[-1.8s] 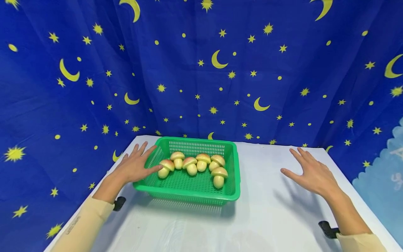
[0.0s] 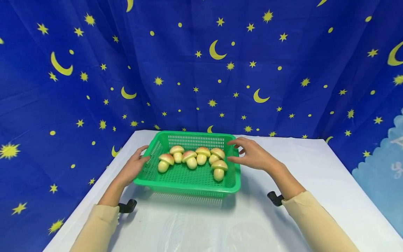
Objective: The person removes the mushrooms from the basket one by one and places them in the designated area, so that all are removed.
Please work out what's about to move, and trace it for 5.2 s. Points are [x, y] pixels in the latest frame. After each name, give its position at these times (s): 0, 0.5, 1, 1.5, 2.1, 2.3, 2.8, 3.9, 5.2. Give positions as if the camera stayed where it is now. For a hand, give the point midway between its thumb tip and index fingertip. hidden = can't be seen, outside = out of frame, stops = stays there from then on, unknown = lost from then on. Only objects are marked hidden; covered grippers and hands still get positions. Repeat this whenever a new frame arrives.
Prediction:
toy mushroom: [219, 169] [219, 169] [219, 169] [219, 169] [218, 170] [218, 170] [216, 168] [218, 158] [238, 145]
right hand: [226, 152] [216, 153] [211, 159] [214, 163] [215, 165] [215, 165] [214, 163] [217, 153] [238, 139]

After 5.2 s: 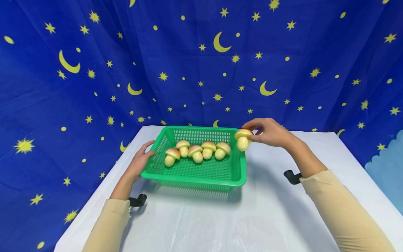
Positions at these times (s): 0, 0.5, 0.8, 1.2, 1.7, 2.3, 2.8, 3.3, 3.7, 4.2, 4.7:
toy mushroom: [243, 139] [249, 138] [253, 139] [258, 143] [255, 153] [253, 156] stops
right hand: [243, 134] [249, 134] [254, 135] [258, 138] [254, 148] [252, 151] [252, 151] [253, 150] [252, 150] [253, 149] [252, 143]

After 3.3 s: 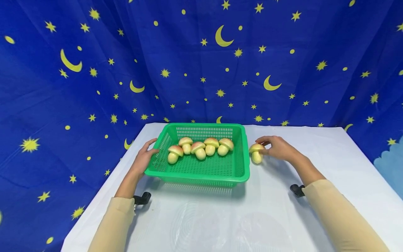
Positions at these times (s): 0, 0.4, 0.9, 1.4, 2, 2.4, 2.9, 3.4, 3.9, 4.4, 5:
right hand: [256, 147] [256, 147] [256, 146] [255, 140] [251, 134] [246, 132] [241, 129] [233, 129] [227, 132] [222, 135] [220, 139]

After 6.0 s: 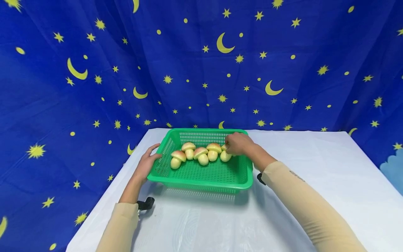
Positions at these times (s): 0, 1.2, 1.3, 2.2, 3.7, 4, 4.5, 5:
toy mushroom: [226, 153] [226, 146] [227, 145] [235, 141] [257, 140] [262, 142] [272, 145] [278, 150]
right hand: [230, 149] [226, 142] [227, 141] [234, 136] [258, 135] [263, 137] [273, 140] [278, 145]

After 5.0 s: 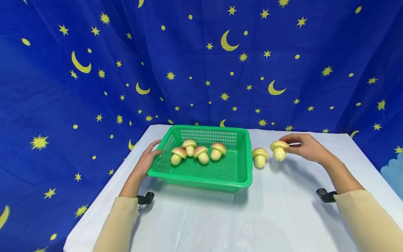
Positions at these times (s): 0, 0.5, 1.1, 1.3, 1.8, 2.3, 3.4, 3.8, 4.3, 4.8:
toy mushroom: [280, 150] [279, 156] [278, 159] stops
right hand: [280, 145] [280, 151] [278, 153] [278, 153] [278, 155] [279, 155] [276, 146] [270, 140] [262, 137] [253, 134]

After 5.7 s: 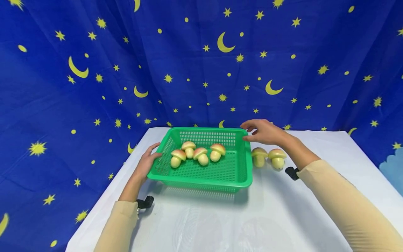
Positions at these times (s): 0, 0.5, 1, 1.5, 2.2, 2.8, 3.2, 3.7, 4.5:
right hand: [240, 134] [234, 136] [227, 141] [220, 147] [217, 149] [216, 149] [216, 150] [217, 150] [217, 145]

